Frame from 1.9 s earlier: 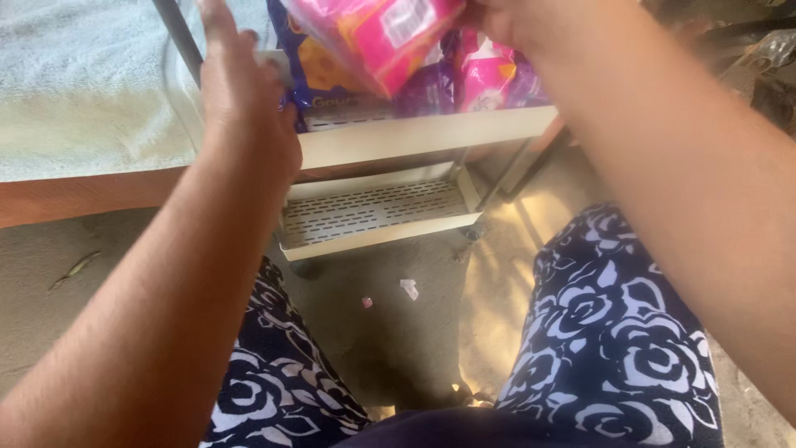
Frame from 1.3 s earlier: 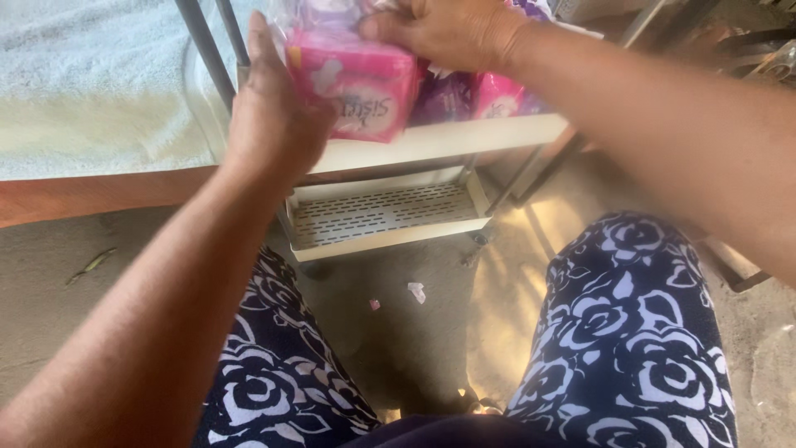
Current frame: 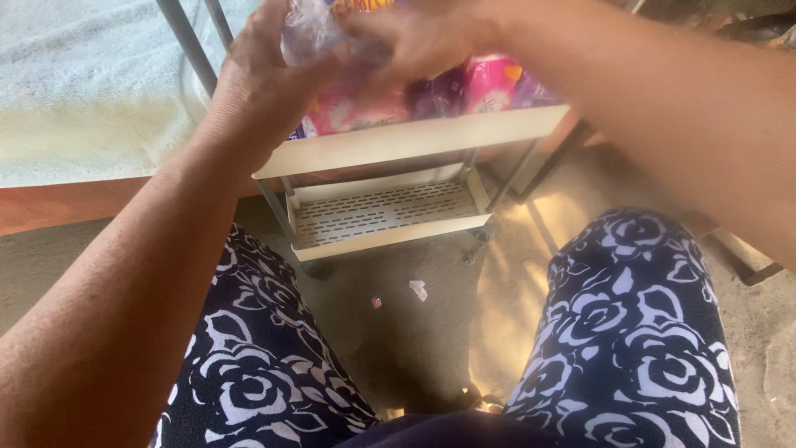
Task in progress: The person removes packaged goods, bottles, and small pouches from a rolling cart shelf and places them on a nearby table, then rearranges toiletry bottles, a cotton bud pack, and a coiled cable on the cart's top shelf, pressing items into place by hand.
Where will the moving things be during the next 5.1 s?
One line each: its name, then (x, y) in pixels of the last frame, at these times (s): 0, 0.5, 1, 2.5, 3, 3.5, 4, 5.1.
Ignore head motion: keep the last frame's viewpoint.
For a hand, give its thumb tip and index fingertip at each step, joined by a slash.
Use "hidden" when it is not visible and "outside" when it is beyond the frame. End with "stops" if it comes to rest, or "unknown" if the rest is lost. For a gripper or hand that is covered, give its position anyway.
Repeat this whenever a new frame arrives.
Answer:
pink sanitary pad pack in clear plastic: (352, 93) (359, 110) (358, 121) (349, 111) (355, 107) (351, 106) (355, 111) (381, 95)
blue Cheesemiss snack bag: (361, 6) (361, 6) (361, 6) (361, 6) (361, 6) (361, 6) (361, 6) (341, 26)
left hand: (345, 60)/(314, 12) (310, 47)/(305, 33) (337, 84)/(338, 82) outside (344, 25)/(335, 31) (332, 33)/(327, 23) (335, 67)/(328, 72) (374, 113)/(347, 64)
right hand: (365, 100)/(352, 51) (359, 60)/(365, 41) (361, 131)/(356, 75) (441, 53)/(453, 29) (361, 43)/(359, 22) (362, 49)/(361, 23) (362, 113)/(363, 64) (377, 40)/(371, 22)

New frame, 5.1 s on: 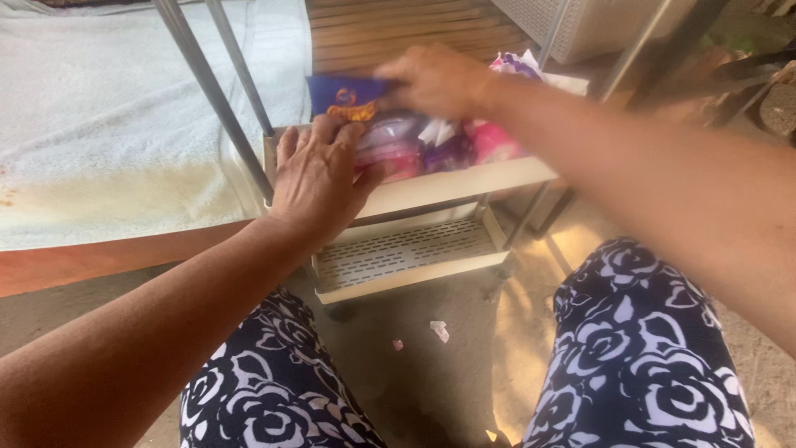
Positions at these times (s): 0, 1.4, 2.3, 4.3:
pink sanitary pad pack in clear plastic: (388, 152) (370, 149) stops
blue Cheesemiss snack bag: (351, 100) (402, 66) (373, 73) (373, 73)
left hand: (382, 166)/(356, 127) (404, 78)/(394, 43) (468, 97)/(483, 75) outside/(672, 68)
right hand: (381, 105)/(375, 89) (417, 142)/(414, 91) (507, 115)/(496, 83) unknown

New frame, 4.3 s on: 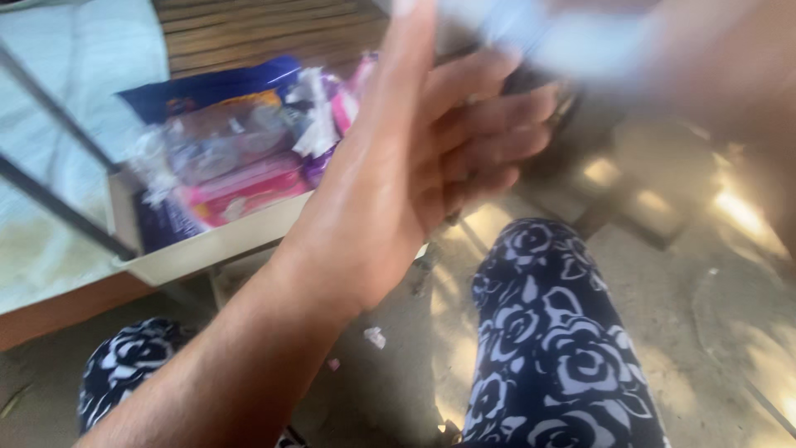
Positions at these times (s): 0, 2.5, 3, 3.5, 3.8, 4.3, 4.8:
left hand: (410, 19)/(508, 72) (198, 122)/(161, 106) (211, 114)/(188, 127) (214, 124)/(202, 144) (217, 123)/(192, 129) (211, 125)/(195, 133) (213, 115)/(202, 167)

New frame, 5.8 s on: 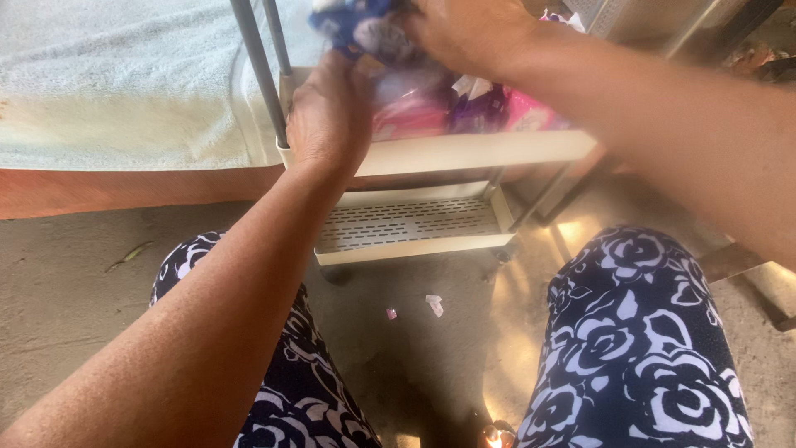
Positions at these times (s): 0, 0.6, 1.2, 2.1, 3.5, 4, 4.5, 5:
pink sanitary pad pack in clear plastic: (405, 112) (414, 111) (408, 117) (404, 108) (391, 131) (404, 112) stops
blue and white sanitary pad pack: (371, 31) (403, 82) hidden hidden (403, 67) hidden hidden hidden
left hand: (358, 65)/(351, 79) (367, 74)/(356, 90) (368, 60)/(363, 65) (388, 112)/(368, 56) (380, 88)/(372, 89) (471, 95)/(453, 72) (544, 97)/(569, 47) (753, 224)/(769, 134)
right hand: (389, 20)/(391, 2) (402, 60)/(375, 52) (387, 59)/(377, 52) (653, 142)/(646, 109) (647, 196)/(633, 172) (592, 158)/(565, 144) (565, 121)/(545, 108) outside/(760, 187)

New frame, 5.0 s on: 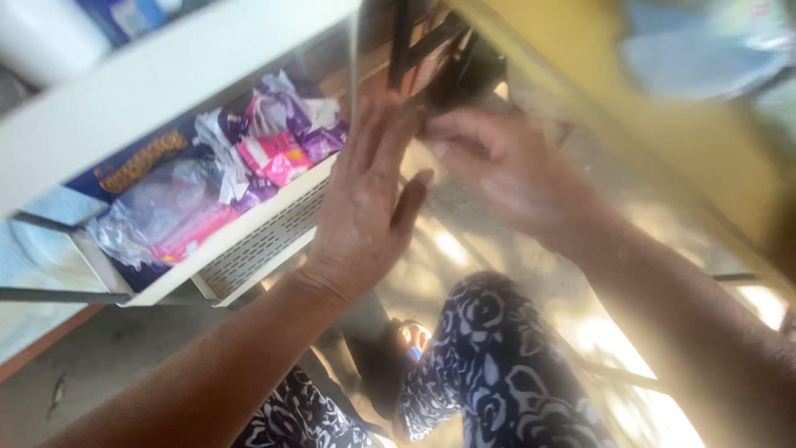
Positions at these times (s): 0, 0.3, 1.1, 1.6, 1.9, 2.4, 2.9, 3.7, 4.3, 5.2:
left hand: (424, 170)/(410, 110) (513, 205)/(507, 117) (717, 312)/(697, 262) (754, 232)/(734, 214) (723, 183)/(700, 185) (667, 233)/(645, 230) outside (718, 254)/(689, 258) outside outside
right hand: (438, 153)/(425, 138) (521, 184)/(503, 175) outside outside outside outside outside (768, 278)/(742, 284) outside (783, 267)/(775, 242)

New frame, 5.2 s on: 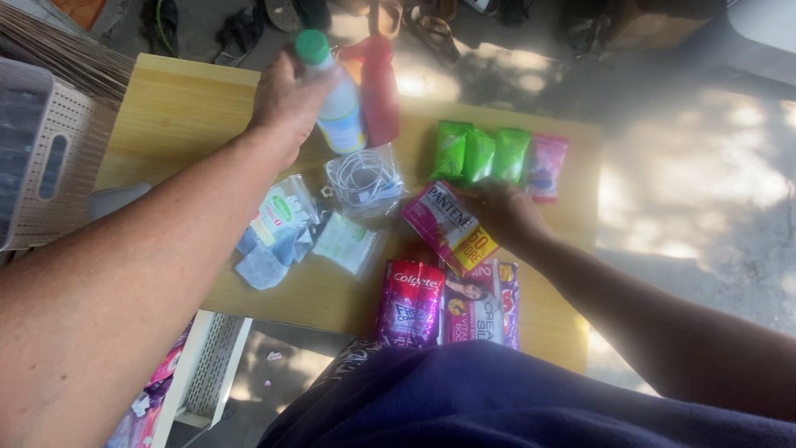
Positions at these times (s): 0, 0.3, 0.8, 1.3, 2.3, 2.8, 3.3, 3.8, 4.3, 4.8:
white bleach bottle with green cap: (333, 100) (271, 95) (295, 215) (296, 312) outside outside outside outside (195, 375) (201, 348)
left hand: (336, 71)/(322, 59) (217, 46)/(200, 45) (200, 83)/(239, 88) (261, 207)/(233, 186) outside outside (84, 425)/(84, 402) (139, 423)/(121, 380) (171, 363)/(154, 348) (232, 317)/(190, 309)
right hand: (477, 208)/(468, 192) (476, 163)/(482, 164) (369, 217)/(377, 199) (311, 296)/(305, 198) outside (202, 342)/(228, 331) (213, 358)/(211, 331) (210, 386)/(203, 361) (221, 330)/(223, 314) (207, 334)/(200, 321)

